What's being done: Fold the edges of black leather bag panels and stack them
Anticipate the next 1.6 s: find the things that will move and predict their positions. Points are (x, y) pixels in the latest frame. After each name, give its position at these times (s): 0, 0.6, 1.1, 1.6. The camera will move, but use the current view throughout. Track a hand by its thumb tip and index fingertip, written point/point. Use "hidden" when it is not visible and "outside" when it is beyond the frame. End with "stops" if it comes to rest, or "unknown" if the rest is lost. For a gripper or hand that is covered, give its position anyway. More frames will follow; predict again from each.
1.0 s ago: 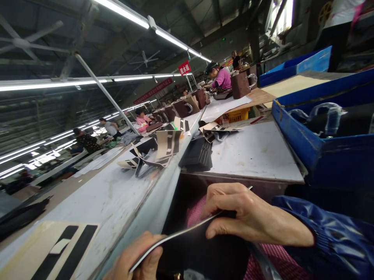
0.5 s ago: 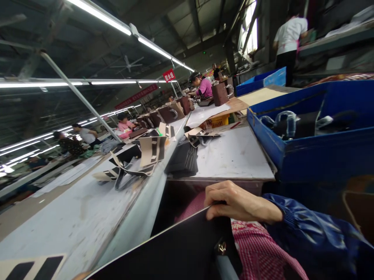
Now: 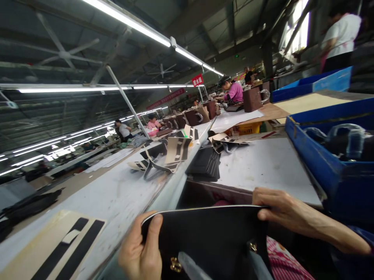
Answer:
black leather bag panel with handle: (207, 243) (229, 238) (329, 152) hidden
left hand: (154, 215)/(154, 216) (168, 204)/(170, 208) unknown
right hand: (254, 212)/(261, 216) (256, 223)/(267, 228) (371, 128)/(366, 143) (270, 145)/(268, 143)

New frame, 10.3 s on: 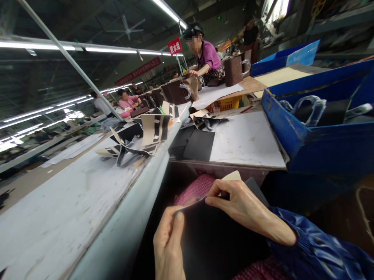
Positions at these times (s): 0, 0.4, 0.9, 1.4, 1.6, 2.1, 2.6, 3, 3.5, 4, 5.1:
black leather bag panel with handle: (219, 233) (221, 233) (220, 233) (224, 231) (224, 231) (226, 231) (229, 231) (219, 218) (213, 214) (224, 225) (247, 219)
right hand: (206, 197)/(210, 201) (205, 199)/(206, 199) (206, 194)/(204, 200) (219, 190)/(216, 189) (221, 190)/(215, 192) (221, 189)/(220, 195) (218, 191)/(216, 198) (251, 186)/(251, 182) (250, 173)/(246, 177) (253, 169)/(256, 176) (266, 158)/(267, 169)

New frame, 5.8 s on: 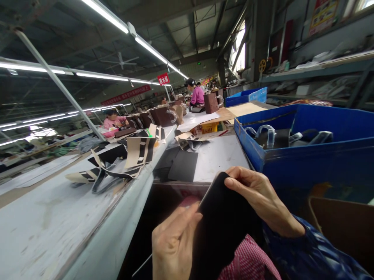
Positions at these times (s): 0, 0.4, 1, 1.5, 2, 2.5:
black leather bag panel with handle: (217, 229) (219, 230) (222, 230) (224, 234) (198, 224) (178, 247)
left hand: (197, 211)/(204, 204) (193, 213)/(198, 208) (198, 210)/(204, 205) (209, 197)/(217, 197) (150, 194)/(161, 207) (165, 224)/(162, 192)
right hand: (222, 178)/(227, 189) (222, 188)/(230, 198) (220, 188)/(230, 201) (217, 195)/(227, 209) (220, 209)/(199, 209) (190, 197)/(196, 203)

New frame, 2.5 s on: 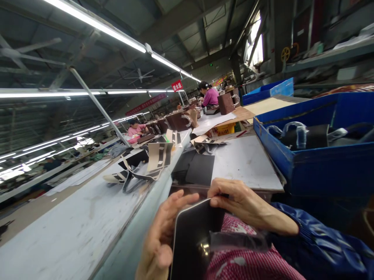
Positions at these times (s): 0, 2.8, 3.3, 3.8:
black leather bag panel with handle: (199, 245) (218, 230) hidden hidden
right hand: (207, 199)/(214, 206) (206, 229)/(210, 212) unknown

